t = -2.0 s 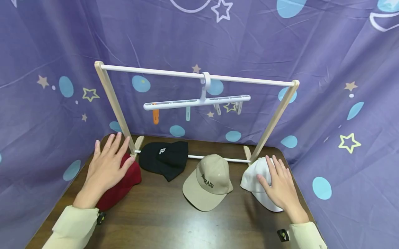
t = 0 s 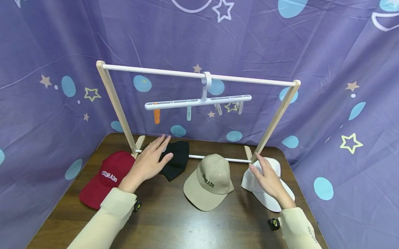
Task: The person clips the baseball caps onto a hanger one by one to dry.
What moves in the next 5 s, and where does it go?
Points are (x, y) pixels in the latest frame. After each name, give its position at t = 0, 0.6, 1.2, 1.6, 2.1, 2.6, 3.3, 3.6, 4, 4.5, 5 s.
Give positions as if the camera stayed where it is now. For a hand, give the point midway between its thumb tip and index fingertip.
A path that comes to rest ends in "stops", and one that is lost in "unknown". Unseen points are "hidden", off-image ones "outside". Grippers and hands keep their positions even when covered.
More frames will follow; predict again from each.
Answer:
left hand: (166, 146) (177, 149) (185, 151) (188, 153) (192, 155) (194, 157) (198, 159) (199, 160) (200, 160) (203, 158) (205, 155)
right hand: (249, 158) (244, 158) (240, 159) (236, 160) (231, 162) (224, 164) (222, 164) (221, 165) (219, 167) (216, 167) (213, 166)

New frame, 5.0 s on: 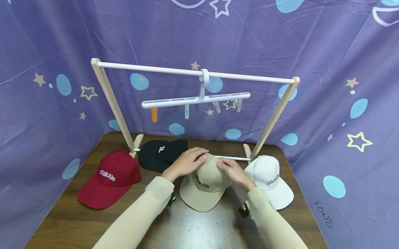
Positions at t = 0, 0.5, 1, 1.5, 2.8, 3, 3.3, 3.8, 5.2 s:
beige baseball cap: (204, 183) (206, 182) (210, 179) (216, 173) (231, 153) (232, 149) (234, 145) (238, 141) (245, 139)
left hand: (203, 154) (202, 154) (204, 156) (208, 153) (222, 134) (223, 130) (226, 125) (229, 121) (235, 105)
right hand: (212, 165) (214, 164) (214, 161) (220, 157) (235, 136) (236, 132) (239, 127) (241, 122) (242, 117)

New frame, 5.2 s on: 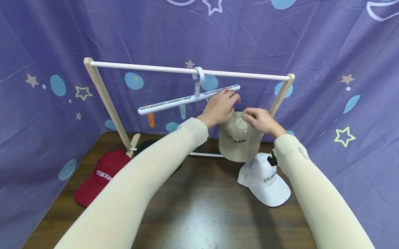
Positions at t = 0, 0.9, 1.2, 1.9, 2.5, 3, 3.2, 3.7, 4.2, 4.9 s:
beige baseball cap: (240, 138) (240, 140) (240, 142) (240, 144) (237, 144) (236, 144) (236, 144) (233, 142) stops
left hand: (230, 103) (228, 94) (232, 97) (240, 105) (236, 103) (233, 107) stops
right hand: (237, 116) (237, 118) (237, 120) (237, 123) (238, 124) (237, 124) (237, 123) (237, 121) stops

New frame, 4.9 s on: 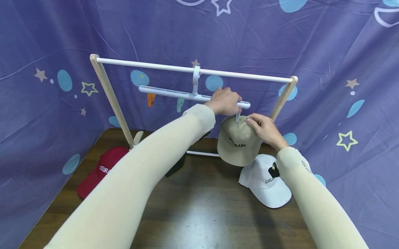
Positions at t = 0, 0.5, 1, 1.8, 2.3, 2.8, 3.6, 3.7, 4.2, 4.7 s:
beige baseball cap: (239, 141) (240, 142) (239, 142) (229, 145) (212, 148) stops
white clip hanger: (195, 97) (195, 97) (195, 96) (193, 94) (186, 90) stops
left hand: (237, 106) (238, 107) (237, 109) (232, 114) (230, 113) (224, 115) (209, 131) (204, 132) (188, 133) (178, 134)
right hand: (242, 119) (242, 122) (241, 123) (240, 124) (240, 125) (240, 127) (238, 132) (237, 133) (231, 139) (223, 148)

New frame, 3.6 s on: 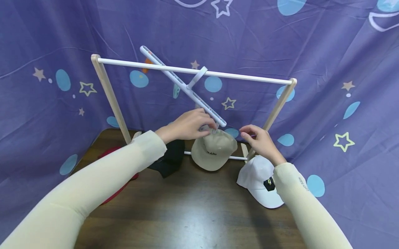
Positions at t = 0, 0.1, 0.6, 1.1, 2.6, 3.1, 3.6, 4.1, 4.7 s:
left hand: (208, 131) (204, 132) (187, 133) (177, 134) (166, 141) stops
right hand: (236, 132) (235, 133) (230, 140) (222, 148) (193, 156) (188, 157) (183, 161) (178, 157) (176, 158)

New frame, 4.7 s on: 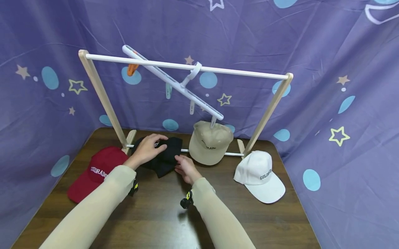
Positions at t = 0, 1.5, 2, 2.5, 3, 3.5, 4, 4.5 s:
black baseball cap: (162, 156) (165, 162) (164, 170) (166, 176) (169, 178) (176, 177) (179, 175) (181, 170)
left hand: (162, 142) (169, 140) (175, 140) (175, 146) (172, 147) (170, 148) (172, 149) (174, 146)
right hand: (172, 156) (172, 157) (171, 159) (172, 161) (175, 158) (181, 153) (185, 153) (184, 148)

